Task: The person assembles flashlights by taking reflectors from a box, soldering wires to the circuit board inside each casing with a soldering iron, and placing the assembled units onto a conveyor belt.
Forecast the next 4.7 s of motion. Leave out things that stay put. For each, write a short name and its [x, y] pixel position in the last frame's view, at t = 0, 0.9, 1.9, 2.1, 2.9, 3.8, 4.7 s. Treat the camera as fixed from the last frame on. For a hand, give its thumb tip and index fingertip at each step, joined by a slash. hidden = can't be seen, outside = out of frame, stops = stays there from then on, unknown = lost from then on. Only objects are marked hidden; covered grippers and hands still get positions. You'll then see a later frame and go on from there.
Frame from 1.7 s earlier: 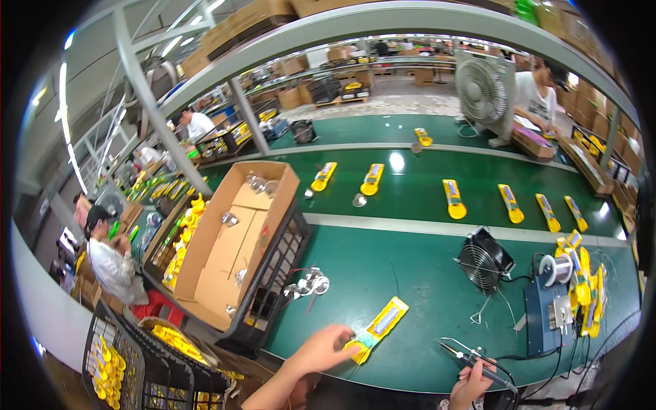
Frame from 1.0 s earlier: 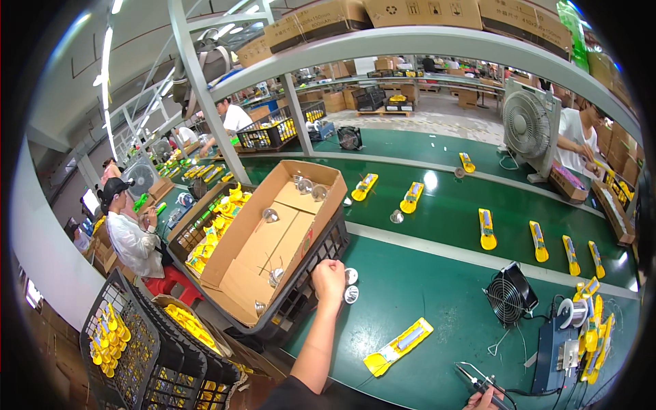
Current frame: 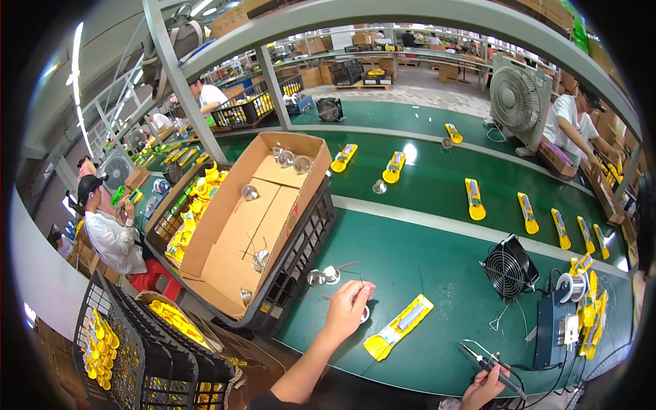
soldering iron: [492, 369] [445, 374] [441, 370] [441, 371] [459, 379] [469, 382] [443, 374]
silver reflector with wires: [362, 313] [357, 329] [358, 327] [358, 328] hidden hidden hidden
left hand: [368, 288]/[372, 286] [378, 349]/[376, 346] [378, 350]/[374, 349] [377, 350]/[375, 348] [374, 352]/[372, 350] [374, 357]/[376, 350] [380, 354]/[379, 351]
right hand: [496, 366]/[495, 364] [437, 376]/[449, 371] [434, 368]/[429, 378] [434, 368]/[429, 379] [456, 380]/[465, 378] [472, 379]/[477, 379] [436, 371]/[440, 377]

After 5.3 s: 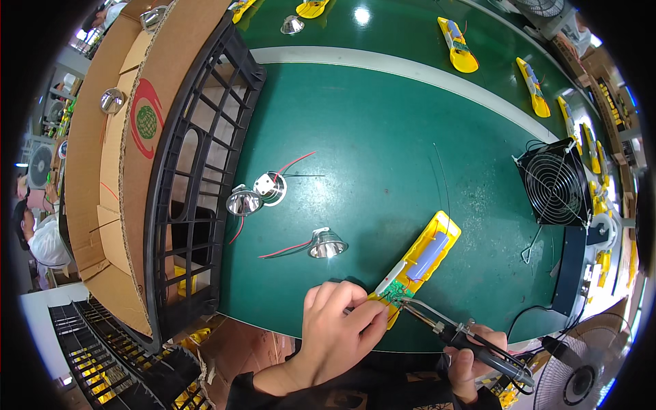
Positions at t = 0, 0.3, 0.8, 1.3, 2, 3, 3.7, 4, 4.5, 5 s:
soldering iron: [469, 344] [470, 345] [480, 342] [497, 332] [480, 313] [507, 321] [509, 323] [513, 330] [495, 352] [473, 355]
yellow flashlight casing: [416, 268] [416, 268] [416, 268] [414, 246] [402, 14] [378, 7] stops
silver reflector with wires: [327, 243] [327, 243] [327, 243] [327, 243] [327, 243] [327, 243] [340, 257] [361, 337] [369, 336] [374, 341]
left hand: [379, 312]/[379, 310] [379, 311]/[378, 310] [374, 310]/[373, 309] [395, 305]/[373, 265] [410, 24]/[390, 9] [342, 303]/[332, 298] [298, 280]/[293, 275] [350, 314]/[344, 313] [388, 323]/[383, 319] [390, 331]/[381, 331]
right hand: [464, 349]/[464, 343] [465, 350]/[464, 346] [484, 348]/[466, 347] [500, 338]/[503, 325] [484, 322]/[486, 316] [508, 328]/[509, 321] [515, 329]/[517, 321] [517, 332]/[518, 324] [501, 360]/[502, 344] [472, 363]/[467, 351]

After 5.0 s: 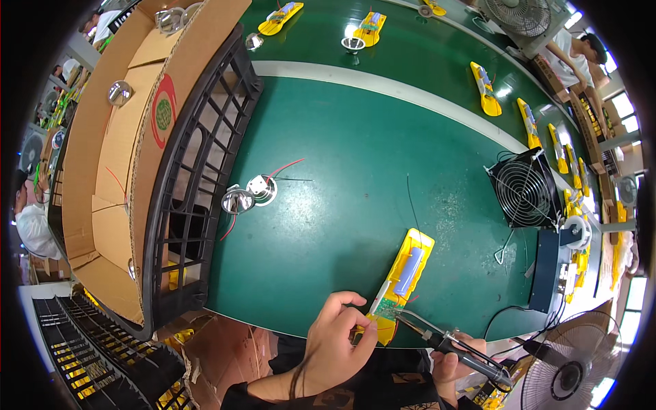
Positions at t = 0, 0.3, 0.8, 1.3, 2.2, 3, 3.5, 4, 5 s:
soldering iron: [453, 347] [449, 345] [451, 346] [473, 348] [481, 343] [466, 345] [454, 345] [453, 346] [476, 329]
yellow flashlight casing: [401, 285] [401, 285] [401, 285] [401, 285] [401, 285] [401, 285] [401, 285] [401, 285] [394, 213]
silver reflector with wires: [357, 334] [357, 336] hidden hidden hidden hidden [356, 349] [355, 325] [352, 276]
left hand: [371, 326]/[363, 326] [370, 326]/[364, 326] [371, 325]/[364, 326] [372, 329]/[367, 325] [364, 333]/[363, 322] [367, 332]/[363, 329] [370, 335]/[365, 335] [369, 334]/[366, 334] [376, 271]/[359, 257]
right hand: [453, 353]/[447, 345] [450, 350]/[437, 349] [451, 354]/[449, 345] [478, 354]/[478, 341] [490, 347]/[487, 337] [476, 353]/[473, 343] [454, 351]/[447, 349] [453, 355]/[461, 339] [481, 336]/[479, 324]

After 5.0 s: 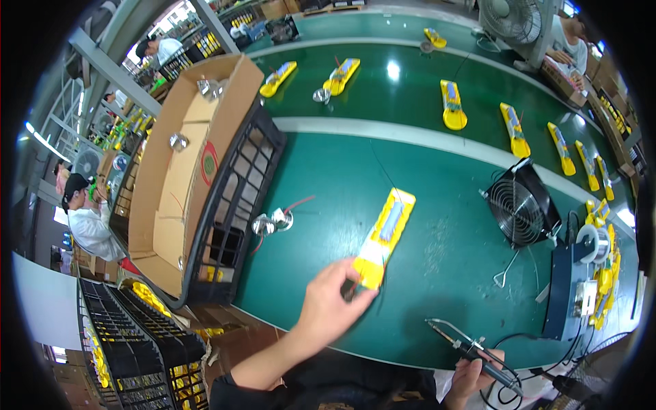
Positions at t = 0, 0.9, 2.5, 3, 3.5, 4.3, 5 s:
soldering iron: [476, 355] [462, 341] [482, 354] [475, 358] [435, 353] [433, 352] [469, 357]
yellow flashlight casing: [384, 238] [386, 76] stops
yellow flashlight casing: [452, 105] [446, 99] [378, 287] stops
silver reflector with wires: [351, 291] [375, 94] stops
silver reflector with wires: [281, 219] [281, 219] [317, 277] [337, 339] [341, 341] [341, 342] [329, 339]
left hand: [372, 289]/[355, 275] [432, 119]/[421, 124] [334, 267]/[328, 270] [360, 331]/[351, 333] [361, 334]/[353, 336] [361, 332]/[353, 336] [363, 348]/[359, 339]
right hand: [478, 362]/[482, 351] [469, 350]/[469, 344] [485, 358]/[490, 350] [479, 358]/[483, 353] [432, 363]/[448, 352] [429, 360]/[449, 346] [473, 362]/[478, 354]

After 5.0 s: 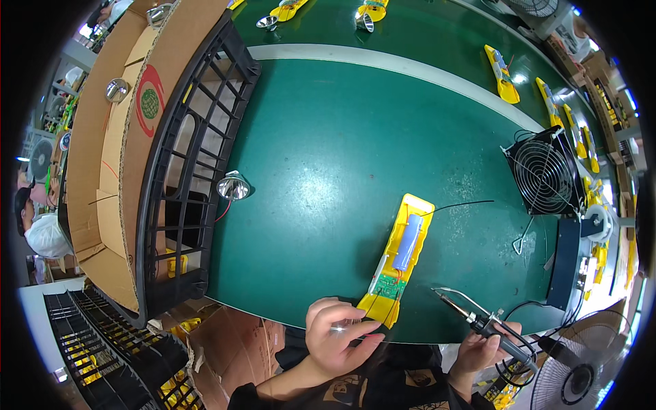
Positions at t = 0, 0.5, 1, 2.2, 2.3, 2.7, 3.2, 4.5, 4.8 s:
soldering iron: [489, 330] [486, 329] [464, 331] [475, 330] [481, 332] [498, 323] [486, 316] [500, 299] [503, 296]
yellow flashlight casing: [399, 259] [399, 259] [399, 259] [399, 259] [399, 263] [406, 158] [418, 16] [406, 11] [406, 11]
silver reflector with wires: [339, 329] [361, 333] hidden [363, 332] [366, 332] [387, 228] hidden [388, 22] [388, 22]
left hand: [376, 331]/[374, 323] [381, 319]/[376, 318] [380, 316]/[378, 314] [376, 317]/[371, 315] [374, 324]/[370, 316] [399, 221]/[384, 197] [427, 36]/[415, 23] [244, 222]/[226, 213] [240, 199]/[231, 197]
right hand: [497, 336]/[495, 326] [493, 337]/[490, 326] [469, 345]/[474, 323] [485, 344]/[485, 326] [489, 340]/[490, 324] [501, 331]/[500, 318] [490, 325]/[488, 316] [504, 306]/[507, 302] [508, 304]/[509, 303]

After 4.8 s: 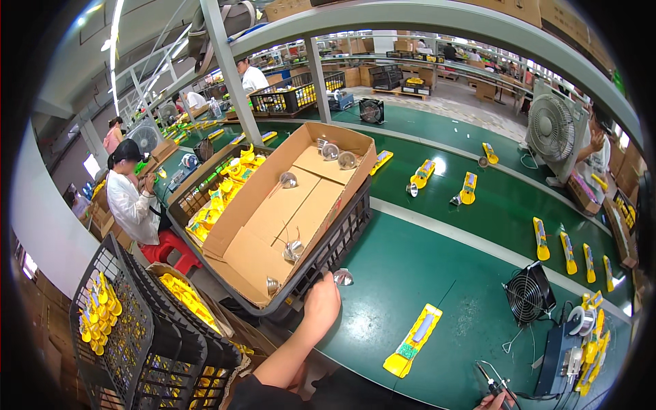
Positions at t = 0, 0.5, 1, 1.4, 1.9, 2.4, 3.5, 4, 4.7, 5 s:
soldering iron: [496, 387] [495, 387] [497, 393] [498, 399] [457, 393] [451, 385] [465, 391] [476, 399] stops
silver reflector with wires: [342, 277] [354, 277] [371, 355] [376, 366] [373, 359] [372, 358] hidden [376, 360] [384, 356] [382, 356]
left hand: [336, 285]/[330, 282] [340, 290]/[335, 287] [363, 351]/[362, 349] [387, 366]/[384, 365] [392, 371]/[389, 370] [394, 372]/[391, 371] [390, 371]/[388, 368] [381, 366]/[381, 361] [390, 357]/[389, 351] [390, 359]/[392, 352]
right hand: [500, 392]/[501, 393] [500, 391]/[498, 393] [501, 395]/[503, 393] [503, 398]/[503, 396] [462, 396]/[467, 394] [452, 387]/[458, 388] [469, 392]/[475, 390] [481, 398]/[482, 399] stops

